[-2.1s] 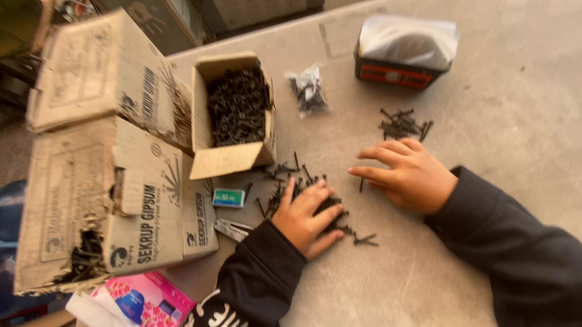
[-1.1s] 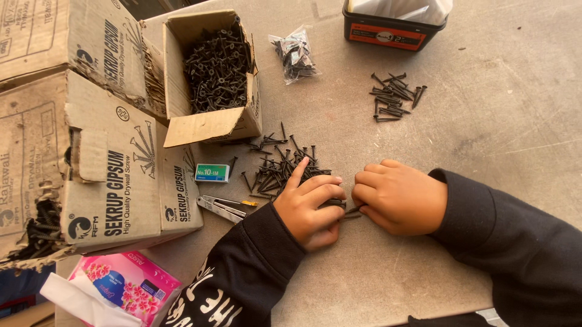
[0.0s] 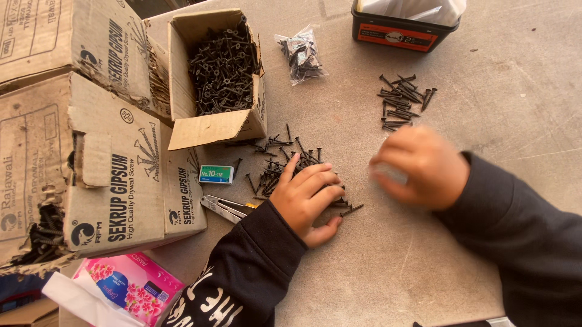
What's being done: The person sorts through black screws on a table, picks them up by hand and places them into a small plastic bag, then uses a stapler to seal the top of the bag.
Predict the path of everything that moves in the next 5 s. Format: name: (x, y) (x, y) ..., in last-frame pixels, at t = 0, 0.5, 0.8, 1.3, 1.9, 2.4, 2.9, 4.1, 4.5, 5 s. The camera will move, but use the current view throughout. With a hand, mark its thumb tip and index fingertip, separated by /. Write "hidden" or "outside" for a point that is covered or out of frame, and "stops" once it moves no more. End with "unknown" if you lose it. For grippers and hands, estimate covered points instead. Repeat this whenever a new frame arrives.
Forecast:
left hand: (339, 219)/(343, 194) (338, 215)/(345, 198) (324, 225)/(341, 195) (319, 224)/(332, 197) (320, 218)/(332, 201) (322, 219)/(333, 201) (322, 218)/(331, 200) (323, 216)/(332, 198) (323, 215)/(330, 194) (341, 230)/(331, 162)
right hand: (373, 172)/(376, 164) (371, 201)/(376, 191) (394, 138)/(402, 131) (353, 203)/(356, 191) (342, 192)/(344, 179) (356, 188)/(365, 186) (376, 183)/(382, 181) (380, 112)/(376, 100) (334, 184)/(327, 162) (343, 180)/(353, 173)

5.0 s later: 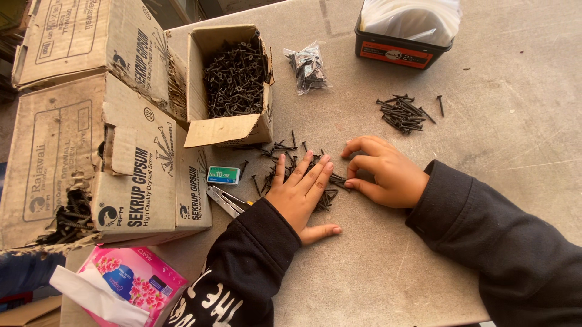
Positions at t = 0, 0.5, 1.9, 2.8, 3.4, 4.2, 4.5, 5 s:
right hand: (345, 184)/(354, 178) (345, 172)/(349, 168) (370, 138)/(377, 99) (346, 168)/(351, 166) (372, 140)/(377, 111) (341, 194)/(347, 187) (346, 195)/(354, 192) (347, 194)/(354, 190)

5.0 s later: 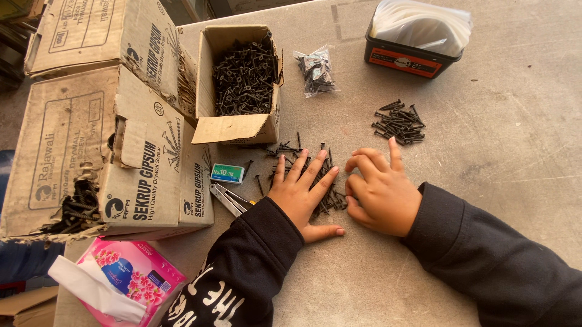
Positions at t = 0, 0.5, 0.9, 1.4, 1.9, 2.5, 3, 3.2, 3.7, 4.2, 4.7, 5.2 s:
small pile of black screws: (398, 123) (396, 121) (395, 124) (395, 124) (395, 124) (395, 124) (395, 124) (390, 124) (395, 125) (395, 125) (395, 125) (388, 129)
right hand: (350, 199)/(357, 194) (374, 145)/(372, 120) (361, 194)/(357, 182) (350, 207)/(352, 202) (356, 200)/(356, 194) (354, 208)/(356, 203) (390, 160)/(393, 144) (370, 153)/(370, 112) (352, 204)/(347, 187) (337, 201)/(345, 195) (382, 156)/(386, 134) (380, 158)/(382, 158)

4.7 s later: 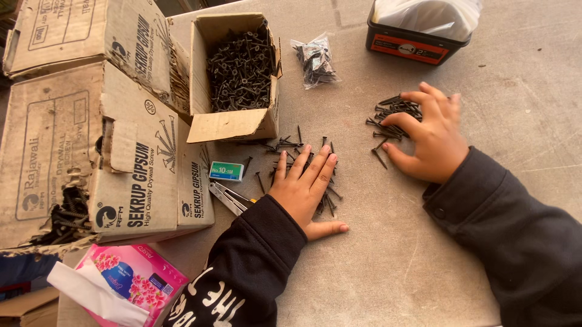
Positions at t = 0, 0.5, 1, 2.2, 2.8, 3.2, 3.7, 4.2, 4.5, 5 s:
left hand: (347, 232)/(336, 156) (347, 230)/(337, 157) (347, 230)/(335, 156) (346, 230)/(341, 164) (346, 229)/(342, 165) (347, 230)/(342, 166) (346, 229)/(345, 170) (346, 231)/(343, 173) stops
right hand: (386, 148)/(389, 124) (383, 150)/(386, 150) (380, 135)/(389, 114) (373, 131)/(364, 113) (350, 132)/(358, 129) (352, 140)/(350, 138) (366, 129)/(371, 105) (335, 143)/(323, 132) (318, 144)/(317, 143) (366, 132)/(365, 133)

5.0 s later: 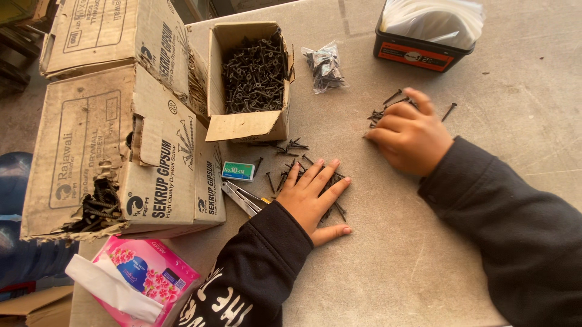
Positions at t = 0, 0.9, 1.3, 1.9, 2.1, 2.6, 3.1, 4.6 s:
left hand: (350, 233)/(350, 179) (351, 232)/(350, 179) (350, 231)/(348, 179) (352, 231)/(345, 179) (351, 232)/(345, 181) (351, 233)/(348, 178) (354, 232)/(337, 165) (355, 233)/(336, 168)
right hand: (373, 136)/(373, 137) (322, 144)/(321, 135) (313, 150)/(321, 145) (316, 146)/(320, 143) (312, 146)/(317, 144) (376, 130)/(384, 111) (372, 123)/(368, 105) (315, 147)/(312, 142)

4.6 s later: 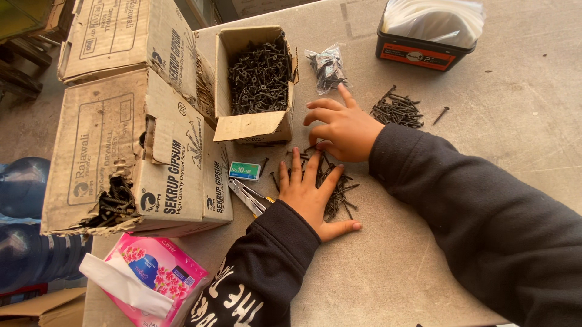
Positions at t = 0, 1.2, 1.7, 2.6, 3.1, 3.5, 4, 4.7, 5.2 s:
pile of black screws: (318, 184) (318, 184) (318, 181) (296, 168) (283, 166) (306, 158) stops
small pile of black screws: (397, 111) (401, 115) (401, 130) (415, 133) stops
small clear plastic bag: hidden hidden hidden hidden hidden hidden (438, 46) (425, 101) (385, 165)
small clear plastic bag: hidden hidden hidden hidden hidden hidden (421, 57) (374, 180) (338, 185)
left hand: (361, 230)/(341, 167) (358, 228)/(341, 166) (350, 202)/(337, 164) (324, 173)/(325, 152) (359, 162)/(324, 130) (405, 155)/(389, 117) (422, 76)/(424, 67) (380, 163)/(376, 151) (355, 170)/(350, 157)
right hand: (320, 147)/(317, 142) (387, 142)/(401, 86) (382, 139)/(373, 127) (390, 147)/(381, 134) (447, 60)/(446, 51) (412, 30)/(421, 35) (436, 63)/(440, 59) (431, 104)/(437, 79) (411, 150)/(412, 120)

